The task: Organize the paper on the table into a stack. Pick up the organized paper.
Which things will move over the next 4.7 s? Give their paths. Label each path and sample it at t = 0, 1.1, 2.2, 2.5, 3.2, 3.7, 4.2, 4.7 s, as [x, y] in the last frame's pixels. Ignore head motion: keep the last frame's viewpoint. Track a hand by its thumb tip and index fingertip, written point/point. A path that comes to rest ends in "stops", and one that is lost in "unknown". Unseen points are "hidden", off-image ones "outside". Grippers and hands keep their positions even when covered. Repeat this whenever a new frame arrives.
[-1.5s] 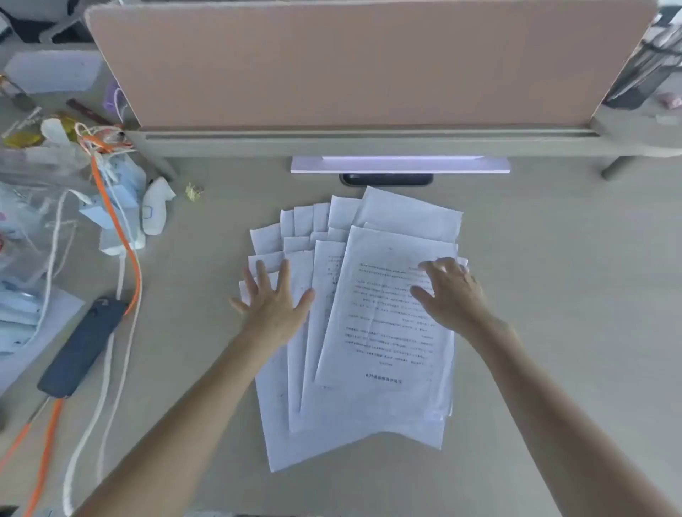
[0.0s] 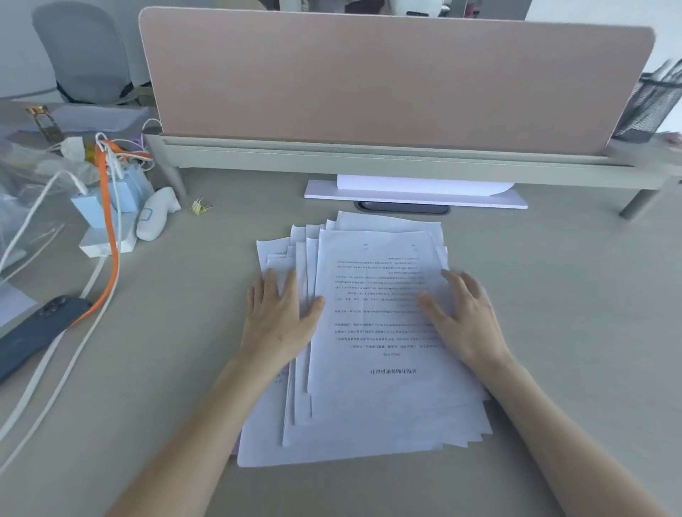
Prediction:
stack of printed white paper: [362, 336] [347, 331] [367, 323] [379, 288] [384, 206] [390, 215] [384, 225] [390, 226]
left hand: [318, 294]/[291, 268] [301, 273]/[291, 264] [321, 286]/[324, 270] [329, 264]/[328, 255] [332, 187]/[328, 176] [337, 193]/[333, 183] [342, 220]/[339, 210] [338, 216]/[343, 207]
right hand: [423, 296]/[443, 274] [420, 306]/[426, 315] [419, 295]/[418, 274] [439, 254]/[436, 255] [479, 146]/[472, 126] [500, 96]/[508, 83] [487, 96]/[470, 80] [474, 148]/[470, 137]

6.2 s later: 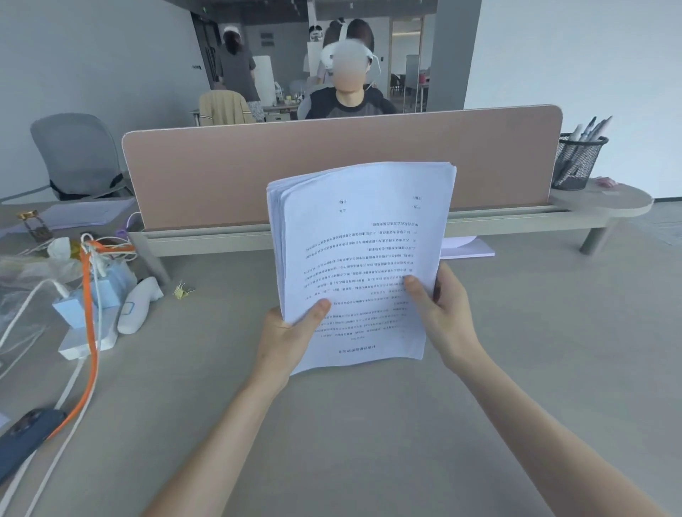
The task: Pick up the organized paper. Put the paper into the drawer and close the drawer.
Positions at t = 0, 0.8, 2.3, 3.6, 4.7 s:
stack of printed white paper: [360, 267] [381, 311] hidden outside outside
left hand: [329, 301]/[328, 296] [347, 337]/[353, 340] unknown
right hand: [411, 276]/[409, 270] [441, 320]/[430, 320] unknown

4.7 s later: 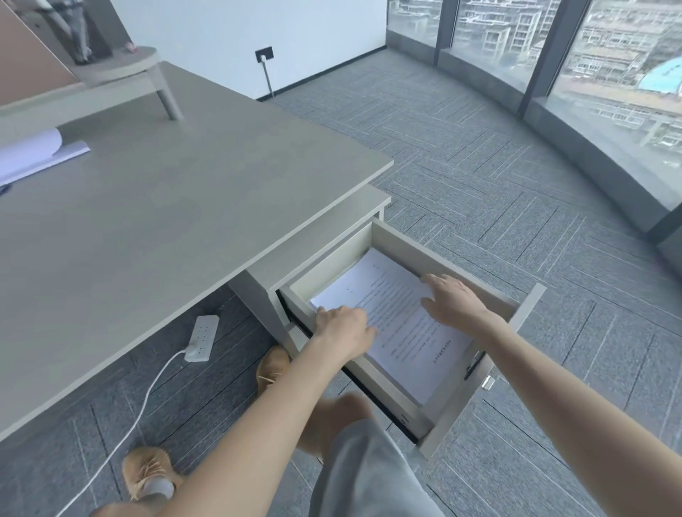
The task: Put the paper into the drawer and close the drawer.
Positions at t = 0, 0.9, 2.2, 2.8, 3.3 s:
stack of printed white paper: [396, 323] [413, 335] [413, 335] hidden hidden
grey cabinet drawer: [421, 341] [435, 353] [342, 273] [331, 261] [328, 261]
left hand: [373, 323]/[353, 322] [356, 318]/[344, 298] [273, 249]/[290, 199] [276, 246]/[289, 198] [281, 244]/[283, 205]
right hand: [426, 299]/[425, 279] [474, 386]/[516, 319] [343, 279]/[366, 256] [317, 263]/[351, 237] [324, 258]/[336, 258]

